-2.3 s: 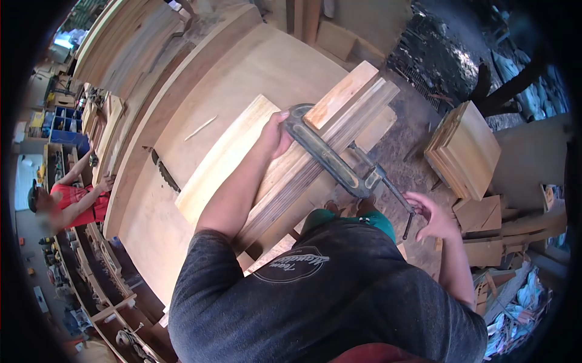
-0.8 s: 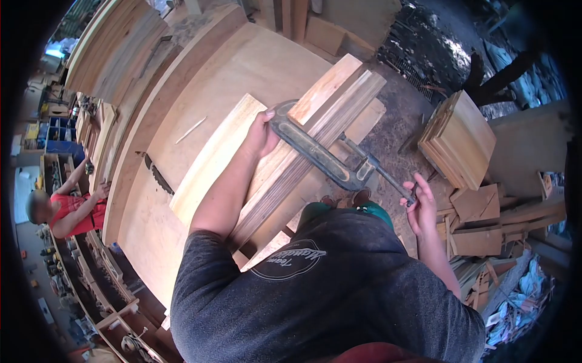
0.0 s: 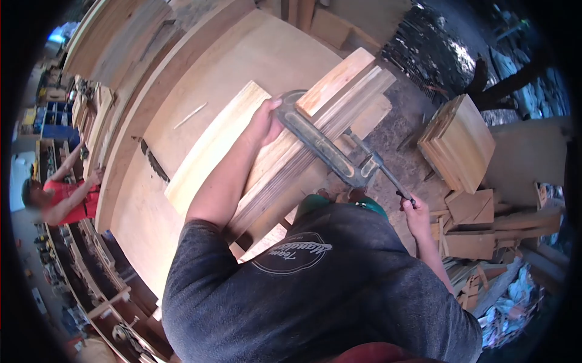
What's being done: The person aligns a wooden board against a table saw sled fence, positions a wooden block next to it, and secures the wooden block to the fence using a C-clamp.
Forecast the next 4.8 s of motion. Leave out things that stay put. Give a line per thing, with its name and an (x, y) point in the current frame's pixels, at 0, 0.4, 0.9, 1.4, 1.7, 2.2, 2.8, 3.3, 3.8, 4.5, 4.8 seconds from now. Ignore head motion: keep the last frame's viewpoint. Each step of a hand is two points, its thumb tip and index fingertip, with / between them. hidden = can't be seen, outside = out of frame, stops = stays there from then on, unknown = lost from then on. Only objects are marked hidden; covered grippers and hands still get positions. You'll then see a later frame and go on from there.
large metal C-clamp: (323, 148) (332, 136) (338, 132) (336, 135) (331, 137) stops
right hand: (401, 199)/(400, 190) (406, 197)/(404, 193) (406, 198)/(405, 192) (407, 192)/(404, 189) (410, 142)/(413, 121) (372, 49)/(369, 59) (361, 52)/(367, 61) (367, 55)/(368, 58) (399, 209)/(400, 187) (419, 192)/(408, 182) (402, 208)/(411, 192)

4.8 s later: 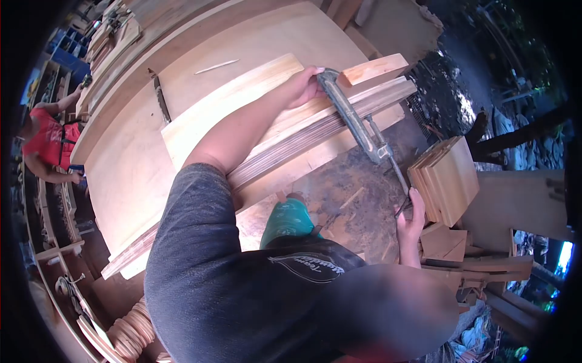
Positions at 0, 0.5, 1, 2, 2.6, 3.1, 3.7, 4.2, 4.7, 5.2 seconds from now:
right hand: (400, 204)/(413, 187) (417, 188)/(410, 180) (405, 197)/(409, 190) (415, 196)/(411, 192) (406, 198)/(416, 186) (407, 198)/(399, 198) (414, 196)/(409, 188) (395, 205)/(409, 187) (399, 204)/(411, 188) (421, 191)/(414, 186)

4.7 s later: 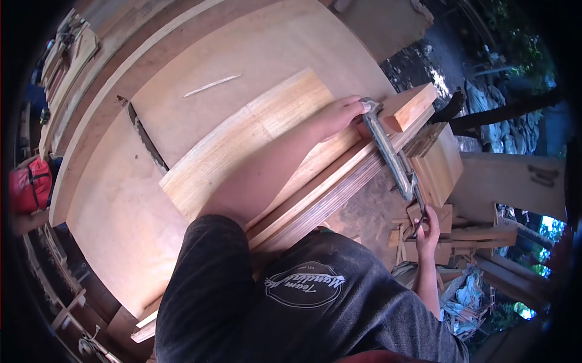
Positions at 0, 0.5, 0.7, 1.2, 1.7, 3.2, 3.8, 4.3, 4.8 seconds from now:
large metal C-clamp: (388, 152) (386, 152) (386, 153) (384, 155) (380, 152) (383, 154) (384, 152) (379, 151) (375, 154)
left hand: (365, 103)/(374, 105) (365, 105)/(373, 108) (364, 106)/(373, 109) (363, 108)/(373, 108) (364, 107)/(371, 104) (362, 109)/(372, 104) (363, 106)/(374, 106) (358, 106)/(371, 101) (353, 101)/(359, 97)
right hand: (417, 218)/(427, 204) (435, 205)/(427, 200) (433, 202)/(425, 197) (420, 211)/(423, 201) (429, 214)/(425, 202) (429, 229)/(432, 206) (424, 215)/(426, 205) (429, 205)/(426, 205) (420, 217)/(425, 197)

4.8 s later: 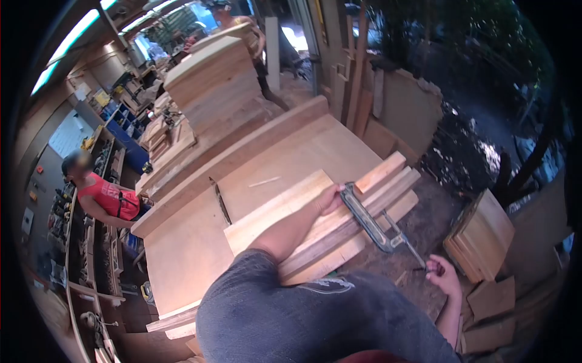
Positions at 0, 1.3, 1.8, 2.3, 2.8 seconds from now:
right hand: (427, 275)/(431, 255) (412, 158)/(409, 156) (410, 241)/(401, 245) (407, 248)/(405, 243) (407, 246)/(403, 238)

